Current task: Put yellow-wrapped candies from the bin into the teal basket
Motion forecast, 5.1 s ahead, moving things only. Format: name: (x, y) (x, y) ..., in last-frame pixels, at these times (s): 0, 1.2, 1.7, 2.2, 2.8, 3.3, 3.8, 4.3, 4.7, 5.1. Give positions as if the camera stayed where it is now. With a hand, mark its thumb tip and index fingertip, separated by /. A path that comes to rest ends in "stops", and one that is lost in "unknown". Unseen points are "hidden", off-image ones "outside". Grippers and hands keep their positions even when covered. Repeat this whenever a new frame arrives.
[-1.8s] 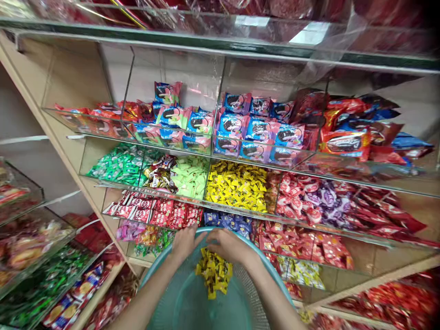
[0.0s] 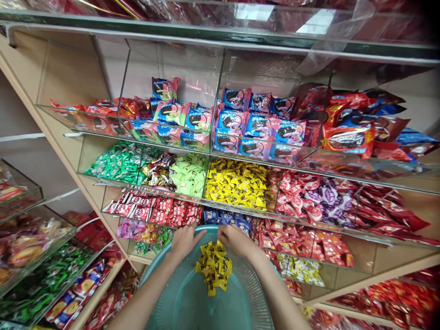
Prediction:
yellow-wrapped candy: hidden hidden hidden hidden (224, 211) (213, 248) hidden hidden hidden hidden
right hand: (223, 235)/(220, 242) (255, 201)/(253, 200) (251, 203)/(254, 214) (251, 203)/(253, 201) (228, 230)/(219, 219) (216, 252)/(218, 257) unknown

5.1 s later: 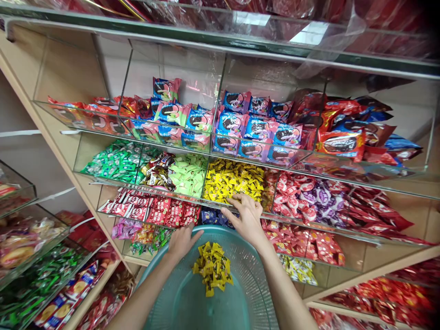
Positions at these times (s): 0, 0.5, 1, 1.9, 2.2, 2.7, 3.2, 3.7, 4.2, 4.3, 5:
right hand: (224, 209)/(226, 200) (224, 209)/(226, 200) (224, 210)/(225, 201) (228, 209)/(227, 200) (234, 213)/(228, 200) unknown

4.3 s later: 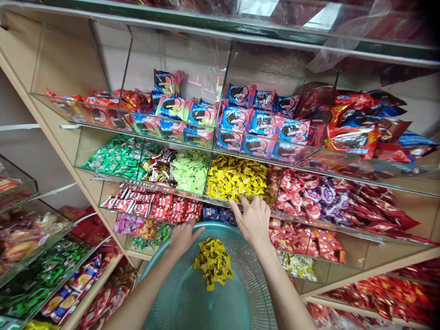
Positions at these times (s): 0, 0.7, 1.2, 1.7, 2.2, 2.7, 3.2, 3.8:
yellow-wrapped candy: hidden hidden hidden (224, 205) (203, 246) hidden hidden hidden
right hand: (232, 203)/(238, 196) (231, 203)/(239, 195) (235, 202)/(236, 194) (228, 215)/(222, 203) (209, 246)/(205, 246) (212, 248)/(213, 252) (233, 201)/(234, 191) (232, 201)/(233, 190)

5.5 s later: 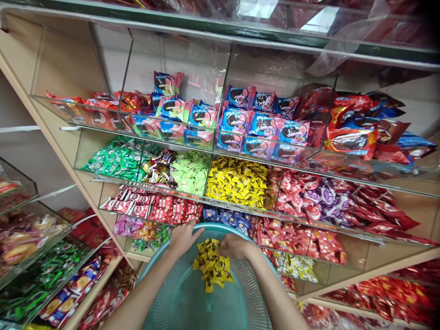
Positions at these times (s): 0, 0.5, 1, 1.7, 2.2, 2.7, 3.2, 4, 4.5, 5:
yellow-wrapped candy: hidden hidden hidden (239, 198) (228, 249) (230, 252) hidden hidden hidden hidden
yellow-wrapped candy: hidden hidden hidden hidden hidden hidden hidden hidden (250, 200) (221, 238)
right hand: (220, 255)/(226, 258) (233, 204)/(233, 201) (227, 208)/(231, 202) (241, 203)/(237, 196) (221, 242)/(235, 249) (223, 248)/(234, 253) (221, 232)/(229, 242) (241, 201)/(246, 197) (246, 200)/(247, 193) (216, 230)/(218, 236)

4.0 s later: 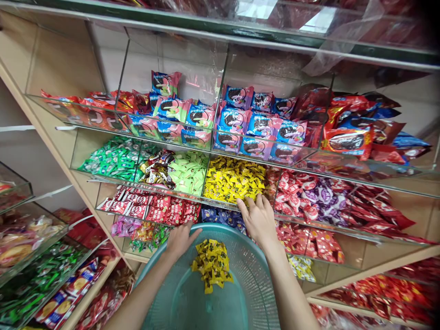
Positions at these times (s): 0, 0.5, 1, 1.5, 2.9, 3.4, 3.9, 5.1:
yellow-wrapped candy: hidden (248, 201) (219, 238) (213, 241) hidden hidden hidden hidden
yellow-wrapped candy: hidden hidden hidden hidden hidden hidden (247, 200) (222, 212)
right hand: (239, 201)/(245, 197) (243, 200)/(245, 194) (214, 230)/(216, 237) (213, 237)/(224, 244) (235, 203)/(246, 206) (238, 203)/(246, 208) (239, 201)/(241, 195) (226, 214)/(220, 213)

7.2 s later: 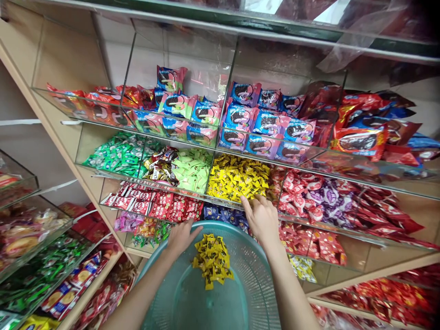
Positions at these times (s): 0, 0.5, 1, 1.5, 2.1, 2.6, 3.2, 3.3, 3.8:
yellow-wrapped candy: hidden (253, 201) (215, 231) (215, 236) hidden hidden hidden hidden hidden
yellow-wrapped candy: hidden hidden hidden hidden hidden hidden hidden (244, 199) (216, 216)
right hand: (243, 198)/(248, 206) (248, 200)/(247, 197) (215, 222)/(215, 227) (215, 230)/(216, 235) (221, 214)/(215, 213) (238, 202)/(237, 202) (238, 202)/(237, 198) (240, 201)/(239, 196) (225, 217)/(219, 222)

